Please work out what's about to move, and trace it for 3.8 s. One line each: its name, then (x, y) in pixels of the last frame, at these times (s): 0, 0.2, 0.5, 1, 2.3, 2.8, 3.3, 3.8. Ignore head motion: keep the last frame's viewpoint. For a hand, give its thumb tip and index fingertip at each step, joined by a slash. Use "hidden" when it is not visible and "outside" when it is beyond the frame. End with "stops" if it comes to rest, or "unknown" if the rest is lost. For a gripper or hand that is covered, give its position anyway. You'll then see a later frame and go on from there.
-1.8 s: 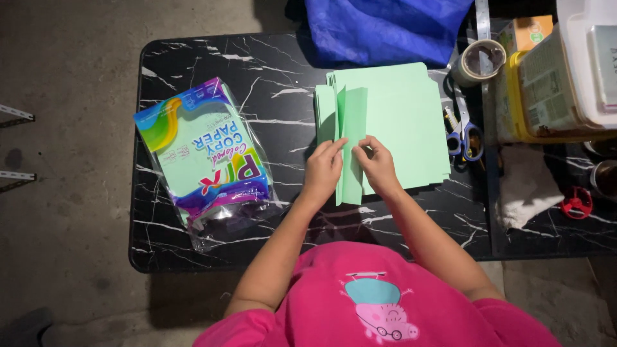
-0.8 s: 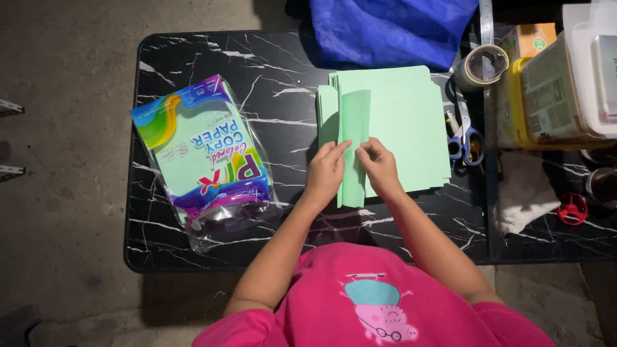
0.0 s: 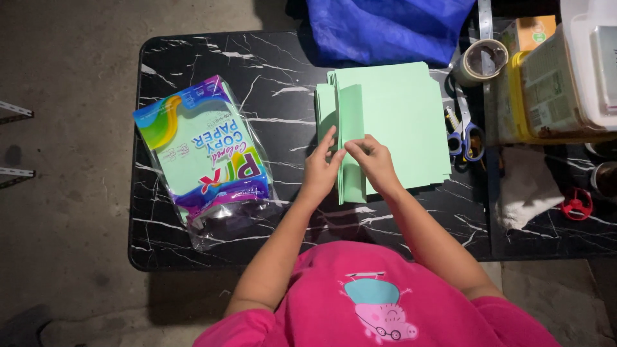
left hand: (345, 151)/(332, 126) (346, 153)/(336, 130) (343, 152)/(338, 131) (338, 149)/(334, 138) (349, 156)/(343, 151) stops

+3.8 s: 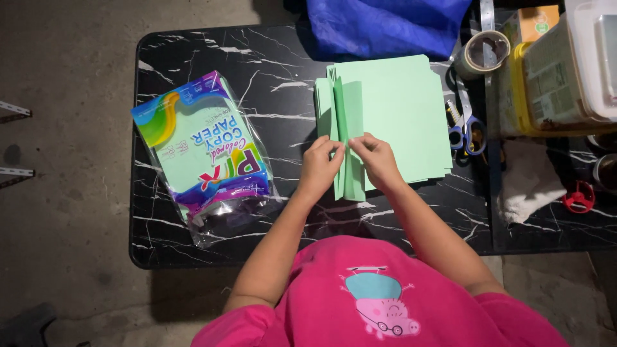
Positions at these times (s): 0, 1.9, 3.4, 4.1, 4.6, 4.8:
bunch of light green paper sheets: (342, 140) (231, 173) (241, 168) stops
bunch of light green paper sheets: hidden (522, 150) (465, 122) (447, 113) (420, 103) (425, 100)
left hand: (343, 148)/(340, 144) (205, 218)/(196, 203) (337, 150)/(339, 120) (354, 135)/(345, 120) (385, 166)/(378, 129) (380, 162)/(376, 132)
right hand: (353, 142)/(349, 146) (596, 147)/(601, 124) (484, 142)/(484, 132) (457, 135)/(457, 125) (446, 123)/(440, 114) (447, 120)/(441, 115)

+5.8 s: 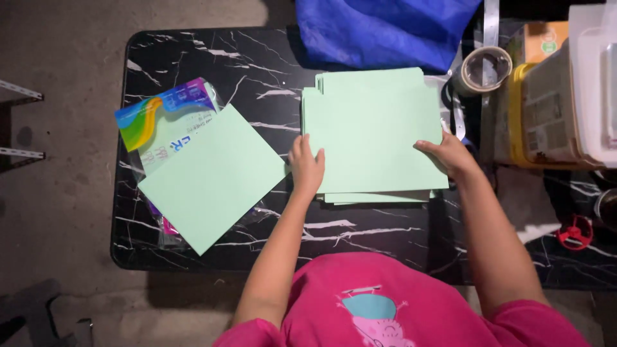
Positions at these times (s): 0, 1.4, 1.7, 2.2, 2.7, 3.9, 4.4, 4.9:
bunch of light green paper sheets: (214, 177) (214, 177) (215, 172) (226, 175) (245, 176) (336, 171) (339, 168) (344, 166)
left hand: (322, 152)/(307, 135) (280, 142)/(282, 134) (179, 206)/(157, 207) (183, 207)/(174, 201) (175, 204)/(176, 194) (313, 177)/(312, 162) (335, 172)/(332, 156) (343, 168)/(333, 158)
right hand: (416, 145)/(416, 133) (356, 143)/(366, 118) (358, 139)/(368, 113) (330, 153)/(335, 133) (301, 160)/(304, 153) (344, 170)/(336, 168) (347, 168)/(347, 168) (356, 164)/(355, 169)

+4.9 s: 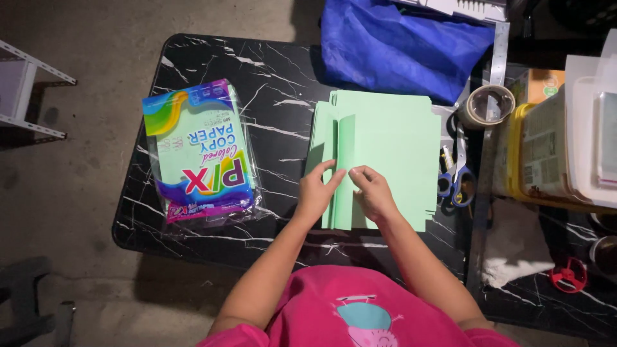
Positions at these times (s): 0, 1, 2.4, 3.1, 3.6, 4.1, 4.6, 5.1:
left hand: (340, 172)/(332, 163) (340, 174)/(340, 169) (339, 170)/(339, 167) (340, 171)/(338, 166) (330, 171)/(334, 159) (342, 170)/(343, 169) stops
right hand: (353, 171)/(352, 176) (348, 179)/(348, 178) (345, 179)/(345, 178) (352, 177)/(349, 181) (354, 175)/(349, 177) (346, 179)/(345, 177) (348, 180)/(346, 178) (359, 183)/(357, 166)

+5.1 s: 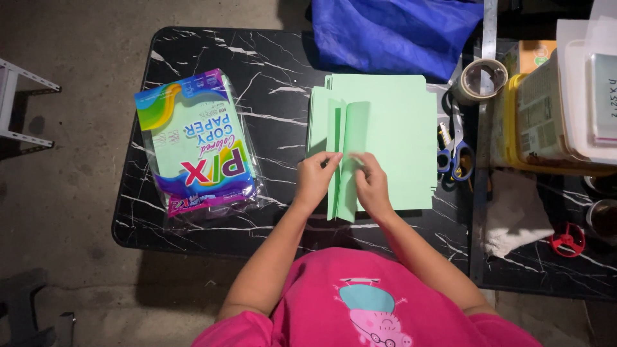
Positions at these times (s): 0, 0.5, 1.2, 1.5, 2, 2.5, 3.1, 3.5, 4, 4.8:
left hand: (340, 156)/(338, 154) (338, 156)/(338, 152) (340, 161)/(334, 138) (339, 159)/(335, 139) (336, 158)/(337, 148) (342, 159)/(341, 154) (341, 160)/(341, 153) (338, 160)/(339, 142) stops
right hand: (359, 169)/(355, 152) (349, 169)/(350, 165) (347, 166)/(350, 163) (351, 164)/(349, 165) (359, 161)/(355, 168) (365, 166)/(357, 159) (356, 164)/(354, 169) (364, 170)/(355, 154) (347, 164)/(348, 164) (357, 162)/(350, 165)

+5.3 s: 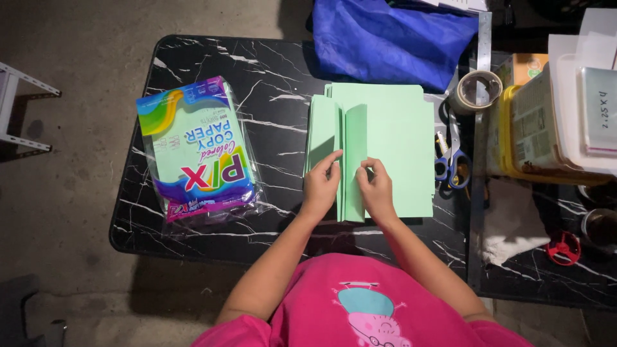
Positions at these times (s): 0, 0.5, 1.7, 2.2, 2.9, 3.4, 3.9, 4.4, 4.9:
left hand: (338, 163)/(340, 150) (342, 165)/(341, 151) (346, 162)/(344, 159) (348, 164)/(347, 162) (342, 163)/(342, 161) (344, 163)/(342, 162) (346, 164)/(347, 160) (342, 164)/(345, 157) (345, 166)/(343, 143)
right hand: (359, 170)/(360, 166) (351, 171)/(350, 168) (352, 170)/(347, 170) (352, 170)/(350, 174) (356, 172)/(355, 170) (364, 175)/(358, 161) (353, 171)/(352, 171) (360, 173)/(361, 169) (360, 174)/(352, 168)

